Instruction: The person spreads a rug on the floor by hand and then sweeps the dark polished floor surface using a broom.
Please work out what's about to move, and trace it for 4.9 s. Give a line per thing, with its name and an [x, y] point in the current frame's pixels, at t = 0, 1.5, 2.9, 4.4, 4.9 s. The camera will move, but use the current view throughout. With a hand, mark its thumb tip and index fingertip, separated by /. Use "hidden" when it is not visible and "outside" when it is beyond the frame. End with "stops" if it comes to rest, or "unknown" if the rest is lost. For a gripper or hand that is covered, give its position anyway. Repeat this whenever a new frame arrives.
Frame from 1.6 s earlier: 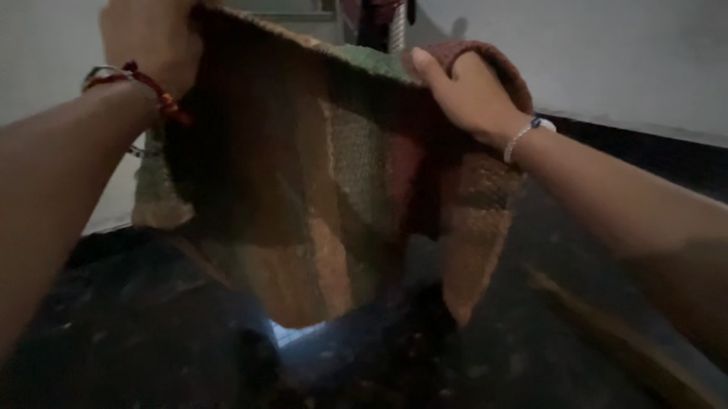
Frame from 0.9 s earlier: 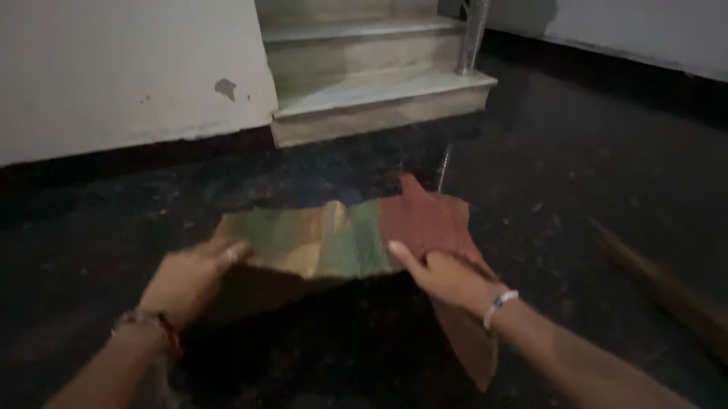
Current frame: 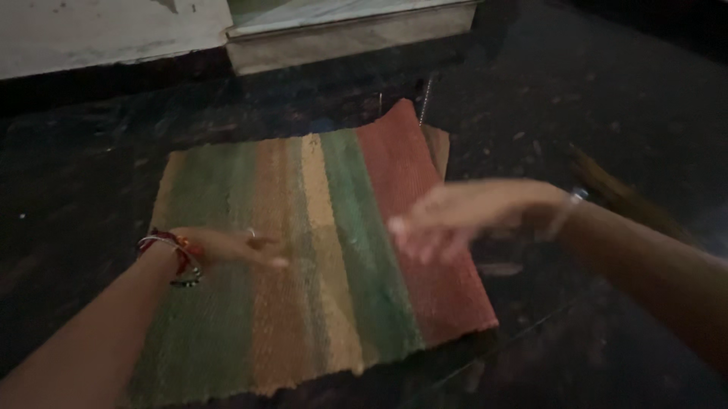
striped woven rug: [318, 256] [263, 238] [311, 215] [311, 215] hidden
grass broom with pink handle: [648, 214] [648, 214] [648, 214] [648, 214] outside
left hand: [283, 263]/[273, 243] [219, 222]/[201, 217] [465, 248]/[443, 225] [710, 327]/outside [707, 264]/[714, 271]
right hand: [409, 225]/[408, 241] [388, 221]/[409, 210] [484, 247]/[492, 223] outside outside

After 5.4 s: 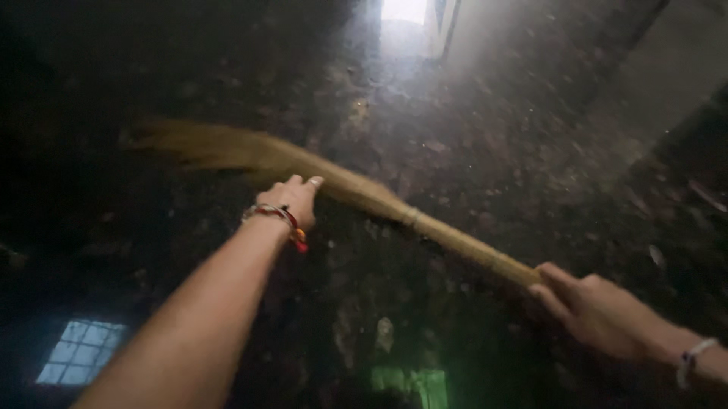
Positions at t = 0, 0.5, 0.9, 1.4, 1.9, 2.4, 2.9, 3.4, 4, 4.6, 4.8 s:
grass broom with pink handle: [415, 220] [399, 182] [257, 251] [449, 165] [413, 218] [516, 162] [382, 133] [359, 248] [367, 212] [403, 204] [382, 247]
left hand: [304, 216]/[318, 178] [321, 168]/[313, 131] [330, 199]/[320, 165] [351, 213]/[337, 190] [372, 211]/[345, 175] [417, 221]/[395, 214] [390, 159]/[379, 157] [317, 257]/[288, 249] [318, 230]/[292, 227] [381, 210]/[361, 195] [377, 259]/[362, 226]
right hand: [540, 291]/[545, 289] [444, 229]/[450, 233] [339, 292]/[362, 283] [468, 190]/[477, 209] [490, 278]/[500, 296] [546, 197]/[555, 227] [373, 238]/[370, 252] [384, 208]/[376, 235] [404, 213]/[404, 192] [400, 228]/[390, 182] [381, 270]/[389, 240]

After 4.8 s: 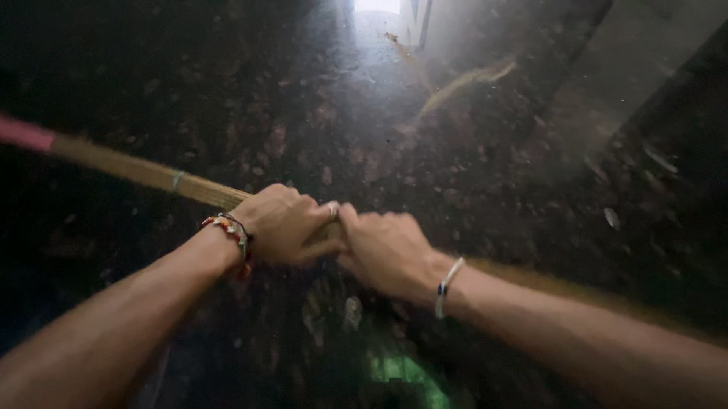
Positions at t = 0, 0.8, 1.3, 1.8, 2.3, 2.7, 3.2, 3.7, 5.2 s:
grass broom with pink handle: [347, 233] [369, 167] [388, 177] [392, 187] [400, 175] [488, 224] [629, 227] outside [717, 242]
left hand: [339, 244]/[324, 213] [371, 174]/[359, 177] [366, 191]/[316, 181] [378, 202]/[338, 200] [408, 190]/[371, 192] [429, 234]/[378, 225] [595, 277]/[545, 277] outside [654, 279]/[660, 327]
right hand: [343, 254]/[350, 225] [381, 175]/[372, 160] [419, 182]/[423, 168] [426, 202]/[414, 176] [416, 173]/[413, 152] [448, 235]/[441, 205] [587, 267]/[583, 241] outside [675, 253]/[644, 280]

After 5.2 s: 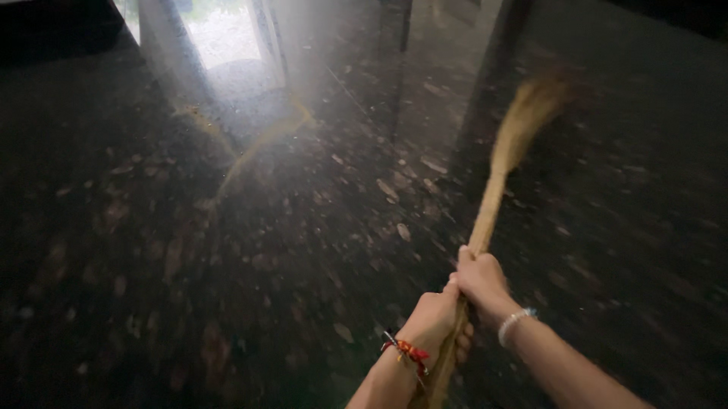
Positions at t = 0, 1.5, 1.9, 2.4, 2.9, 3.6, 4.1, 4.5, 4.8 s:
grass broom with pink handle: [483, 227] [297, 218] [282, 207] [222, 281] [290, 214] [166, 262] [275, 190] [285, 186] [287, 208]
left hand: [453, 274]/[468, 315] [388, 277]/[428, 277] [380, 284]/[421, 278] [373, 310]/[413, 304] [361, 289]/[406, 288] [301, 287]/[339, 280] [315, 235]/[350, 243] [342, 236]/[369, 236] [249, 236]/[191, 239]
right hand: [464, 245]/[456, 273] [329, 252]/[349, 265] [321, 248]/[339, 265] [280, 316]/[306, 322] [321, 254]/[341, 275] [219, 293]/[251, 298] [283, 214]/[304, 229] [325, 206]/[340, 220] [384, 214]/[394, 216]

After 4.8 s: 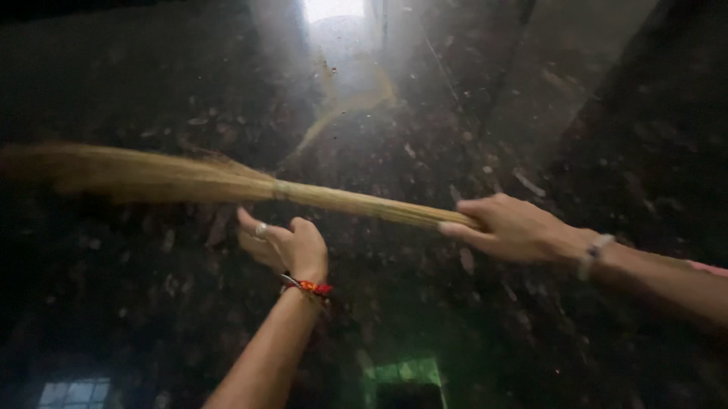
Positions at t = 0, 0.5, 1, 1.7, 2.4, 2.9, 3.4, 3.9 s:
grass broom with pink handle: [341, 201] [421, 209] [407, 159] [392, 225] [391, 277] [423, 269] [396, 182] [393, 136]
left hand: [298, 220]/[241, 211] [306, 249]/[275, 246] [331, 203]/[289, 174] [347, 234]/[331, 203] [368, 298]/[344, 276] [397, 274]/[394, 259] [348, 187]/[349, 166] [392, 163]/[380, 167]
right hand: [449, 235]/[462, 237] [521, 234]/[526, 246] [468, 195]/[482, 217] [512, 234]/[517, 239] [560, 253]/[563, 250] [585, 249]/[586, 226] [499, 217]/[511, 241] [423, 162]/[441, 198]

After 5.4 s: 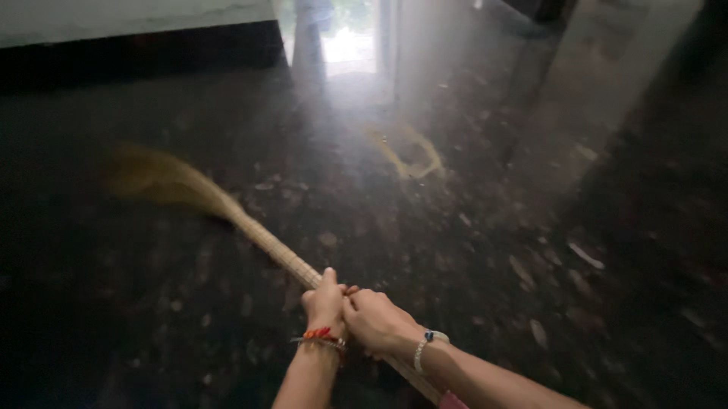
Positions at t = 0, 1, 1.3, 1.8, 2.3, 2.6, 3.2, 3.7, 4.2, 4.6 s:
grass broom with pink handle: [267, 241] [268, 197] [301, 196] [271, 202] [252, 216] [301, 195] [249, 195] [319, 173] [254, 200] [292, 199]
left hand: [328, 266]/[338, 281] [313, 231]/[315, 239] [335, 248]/[333, 258] [329, 245]/[332, 255] [305, 253]/[306, 266] [339, 246]/[349, 263] [283, 248]/[311, 260] [332, 217]/[345, 245] [301, 250]/[333, 267] [326, 253]/[348, 284]
right hand: [343, 297]/[351, 325] [326, 246]/[325, 268] [343, 267]/[336, 281] [345, 263]/[343, 285] [321, 279]/[333, 319] [344, 269]/[341, 297] [317, 262]/[322, 284] [348, 239]/[337, 270] [337, 272]/[339, 300] [349, 291]/[344, 317]

